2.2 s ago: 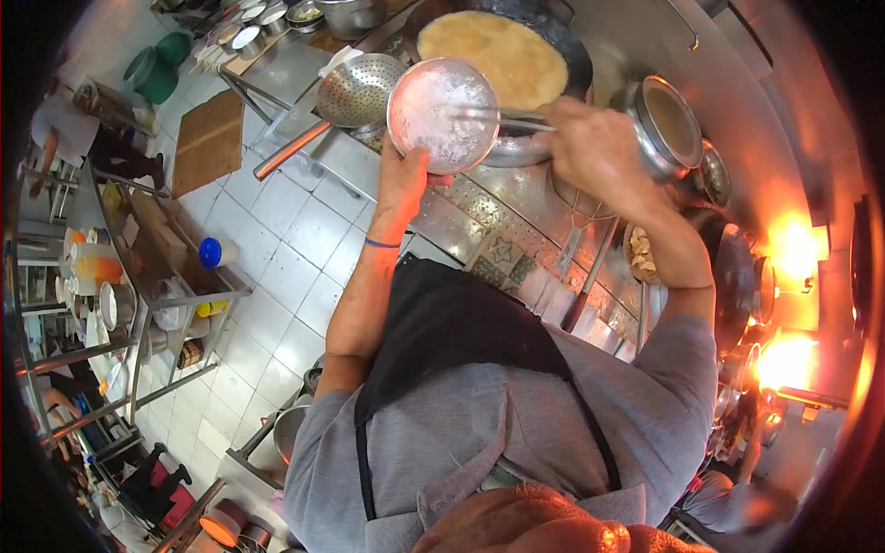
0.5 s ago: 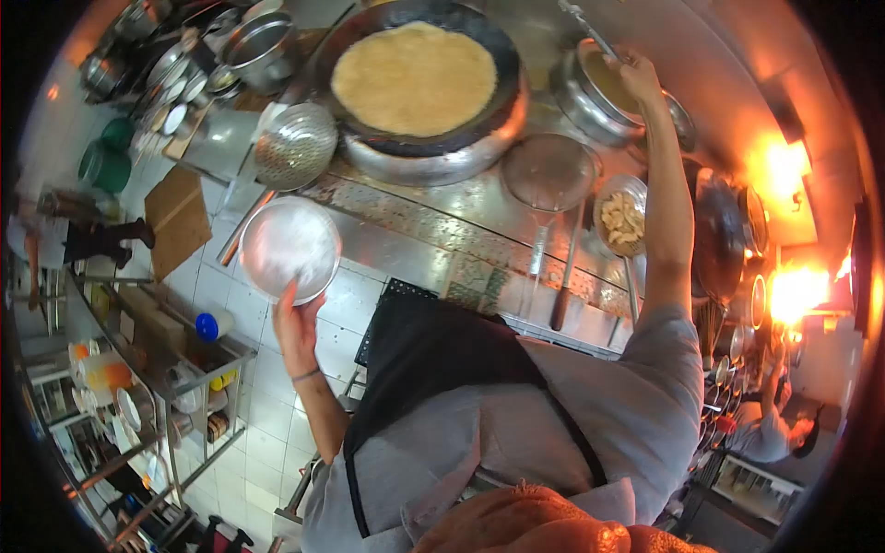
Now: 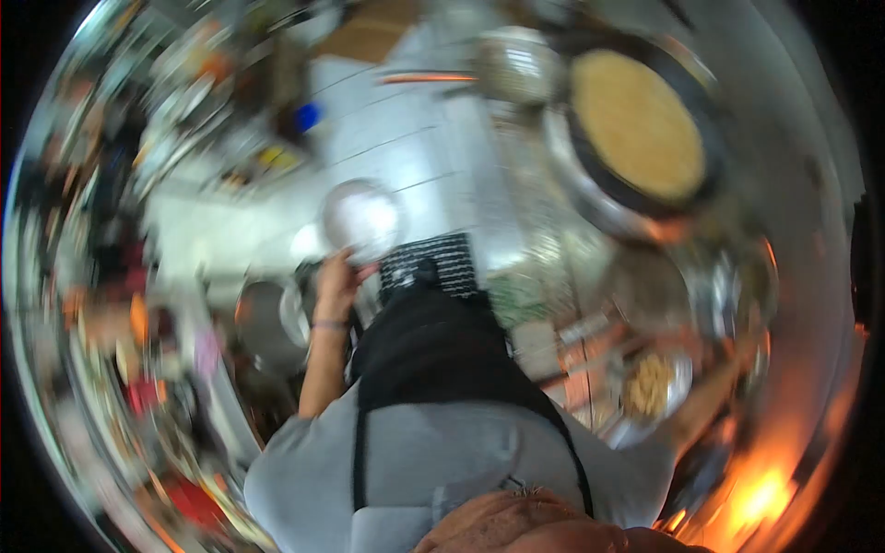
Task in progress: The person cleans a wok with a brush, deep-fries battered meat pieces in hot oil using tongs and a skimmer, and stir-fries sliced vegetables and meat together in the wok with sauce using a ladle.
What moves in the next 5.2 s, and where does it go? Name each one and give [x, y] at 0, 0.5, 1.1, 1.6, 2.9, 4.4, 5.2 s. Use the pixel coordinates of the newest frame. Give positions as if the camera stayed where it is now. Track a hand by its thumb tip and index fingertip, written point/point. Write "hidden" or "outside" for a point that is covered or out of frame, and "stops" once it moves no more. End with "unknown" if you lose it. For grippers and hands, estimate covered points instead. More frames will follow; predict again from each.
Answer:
small steel bowl coated with flour: [362, 221] [306, 287] [224, 418] [206, 438] stops
metal tongs: hidden hidden [555, 289] [494, 317] [533, 295] stops
left hand: [349, 246]/[355, 245] [298, 320]/[305, 313] [230, 435]/[236, 427] [279, 393]/[286, 386] [436, 328]/[434, 329] outside outside
right hand: [747, 307]/[753, 312] [709, 289]/[722, 287] [547, 315]/[558, 298] [476, 345]/[500, 325] [484, 398]/[493, 387] outside [296, 525]/[284, 528]

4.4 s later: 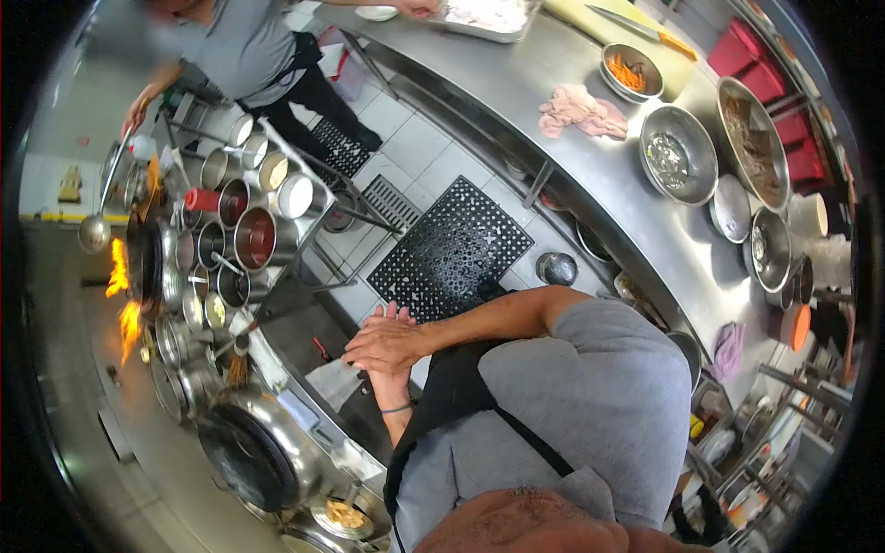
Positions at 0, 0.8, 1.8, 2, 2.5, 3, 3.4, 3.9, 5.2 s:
steel vegetable bowl: [631, 72] [631, 72] [639, 72] [523, 34] [279, 356] [279, 430] [269, 426] [226, 380] [238, 408]
sliced carrots and mixed vegetables: [626, 72] [626, 72] [639, 74] [521, 38] [281, 357] [280, 430] [271, 427] [227, 381] [245, 410]
left hand: [360, 333]/[375, 307] [312, 278]/[331, 264] [369, 210]/[378, 205] [358, 239]/[365, 233] [281, 388]/[287, 386] [300, 452]/[302, 455] [289, 448]/[293, 451] [243, 402]/[245, 405] [256, 421]/[260, 423]
right hand: [362, 366]/[347, 355] [560, 115]/[574, 94] [622, 94]/[635, 97] [545, 53]/[552, 46] [278, 327]/[273, 323] [220, 311]/[215, 311] [227, 302]/[227, 301] [209, 309]/[207, 309] [192, 289]/[191, 285]

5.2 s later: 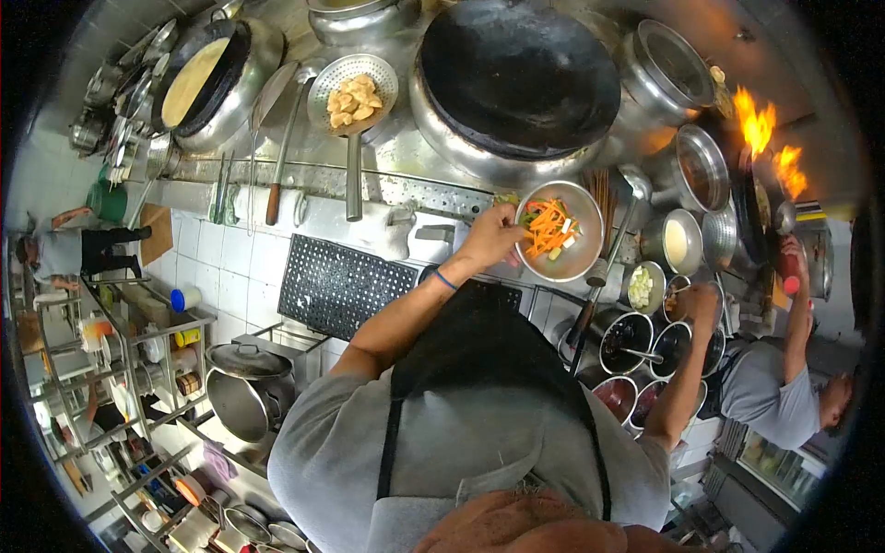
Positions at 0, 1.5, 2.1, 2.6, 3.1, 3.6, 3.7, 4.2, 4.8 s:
steel vegetable bowl: [559, 231] [417, 125] [488, 49] [498, 44] [423, 42] [414, 125] [435, 156] [534, 359] outside
sliced carrots and mixed vegetables: [548, 228] [414, 128] [494, 62] [520, 89] stops
long steel ladle with wooden grip: [618, 239] [705, 221] [600, 167] [576, 166] [542, 175] [568, 138] [567, 147] [588, 205] [588, 205]
left hand: [523, 229]/[516, 229] [369, 147]/[369, 145] [468, 52]/[467, 45] [473, 51]/[476, 45] [403, 66]/[401, 68] [374, 139]/[377, 143] [385, 156]/[389, 160] [510, 328]/[502, 326] [508, 437]/[505, 433]
right hand: [687, 287]/[690, 287] [695, 256]/[693, 258] [598, 251]/[617, 216] [571, 250]/[587, 211] [564, 262]/[571, 225] [571, 198]/[580, 171] [572, 205]/[582, 181] [534, 406]/[542, 390] outside/[531, 552]

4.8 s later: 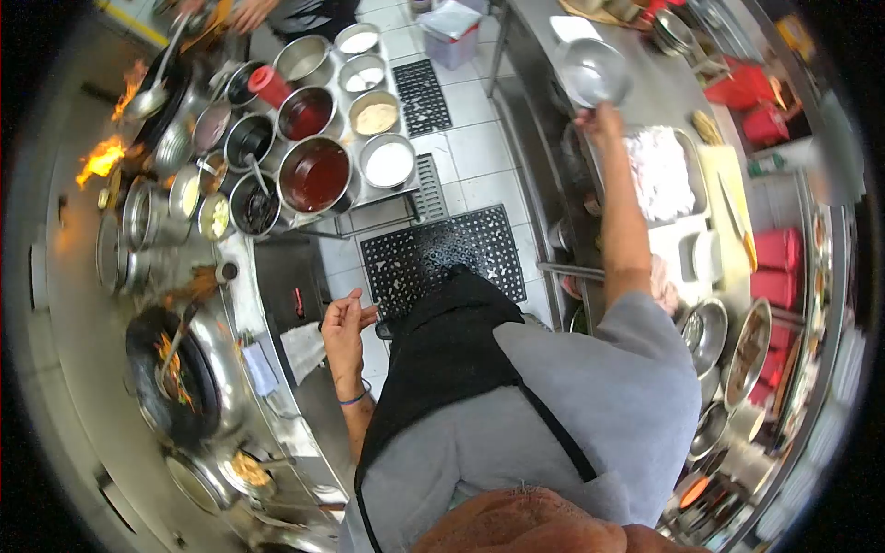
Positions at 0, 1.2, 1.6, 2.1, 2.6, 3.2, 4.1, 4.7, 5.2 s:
steel vegetable bowl: [593, 75] hidden hidden hidden hidden hidden hidden hidden [396, 263]
long steel ladle with wooden grip: [181, 333] [169, 372] [177, 363] [158, 363] [167, 368] [138, 320] [158, 355] [184, 354] [221, 295]
left hand: [351, 302]/[356, 301] [281, 433]/[282, 426] [265, 430]/[264, 424] [236, 413]/[237, 408] [178, 388]/[181, 389] [175, 388]/[186, 389] stops
right hand: [596, 101]/[587, 100] [186, 352]/[173, 348] [182, 340]/[170, 342] [172, 341]/[162, 338] [170, 324]/[160, 336] [127, 288]/[120, 301] [188, 338]/[175, 336] [215, 352]/[202, 343] [260, 341]/[258, 328]

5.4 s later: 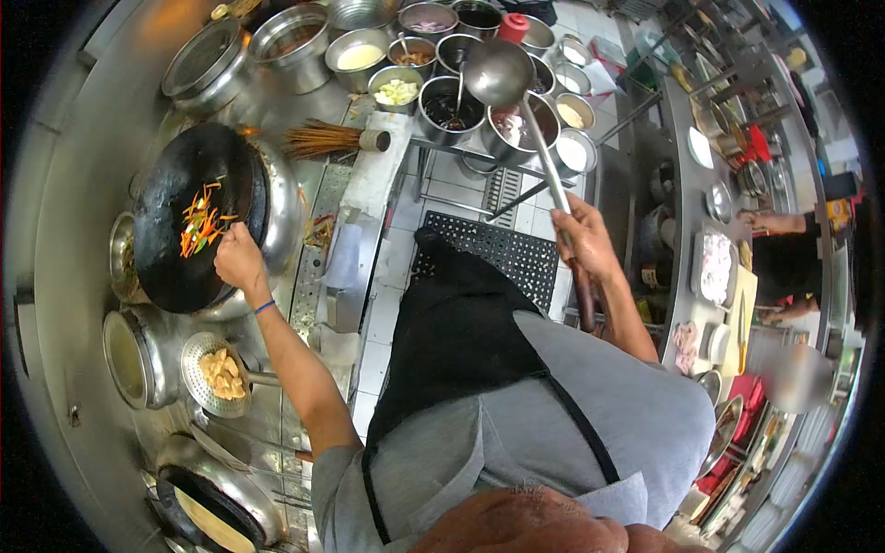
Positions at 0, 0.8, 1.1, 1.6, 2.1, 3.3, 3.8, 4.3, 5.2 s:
long steel ladle with wooden grip: [546, 163] [575, 174] [586, 168] [599, 167] [590, 164] [215, 171] [247, 174] [228, 189] [138, 374]
perforated steel skimmer with metal handle: [217, 375] [217, 375] [217, 375] [217, 375] [217, 375] [217, 375] [217, 375] [217, 375] [237, 375]
fried meat pieces: [223, 373] [223, 373] [223, 373] [223, 373] [223, 373] [223, 373] [223, 373] [223, 373] [243, 378]
left hand: [236, 222]/[237, 232] [235, 223]/[238, 235] [235, 223]/[238, 235] [235, 223]/[239, 236] [237, 222]/[237, 231] [417, 226]/[422, 232] [406, 210]/[411, 217] [420, 232]/[420, 238] [330, 413]/[308, 419]
right hand: [552, 213]/[545, 201] [596, 179]/[594, 187] [609, 185]/[602, 189] [621, 187]/[609, 187] [618, 183]/[605, 187] [257, 182]/[242, 168] [296, 181]/[283, 172] [275, 196]/[266, 191] [138, 368]/[142, 370]

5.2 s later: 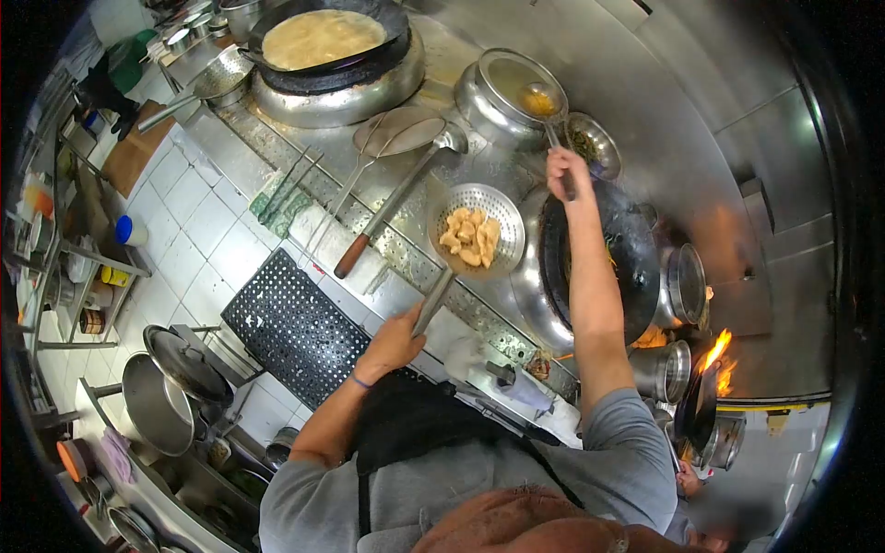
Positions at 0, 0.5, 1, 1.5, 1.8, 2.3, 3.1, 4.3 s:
long steel ladle with wooden grip: [555, 141] [568, 129] [565, 140] [557, 143] [565, 178] [603, 281] [638, 466] [657, 442]
perforated steel skimmer with metal handle: [476, 231] [492, 261] [493, 260] [494, 260] [494, 256] [481, 230] [481, 225] [486, 238]
fried meat pieces: [470, 236] [486, 264] [485, 262] [488, 262] [489, 258] [476, 234] [476, 231] [482, 244]
left hand: [421, 335]/[419, 301] [412, 348]/[415, 316] [417, 348]/[417, 316] [421, 343]/[419, 316] [432, 346]/[430, 319] [440, 331]/[437, 305] [457, 330]/[449, 304] [465, 339]/[459, 333]
right hand: [559, 148]/[555, 149] [553, 155]/[555, 154] [561, 162]/[560, 166] [561, 156]/[559, 161] [559, 217]/[566, 201] [584, 330]/[593, 308] [615, 475]/[619, 470] [640, 478]/[641, 465]

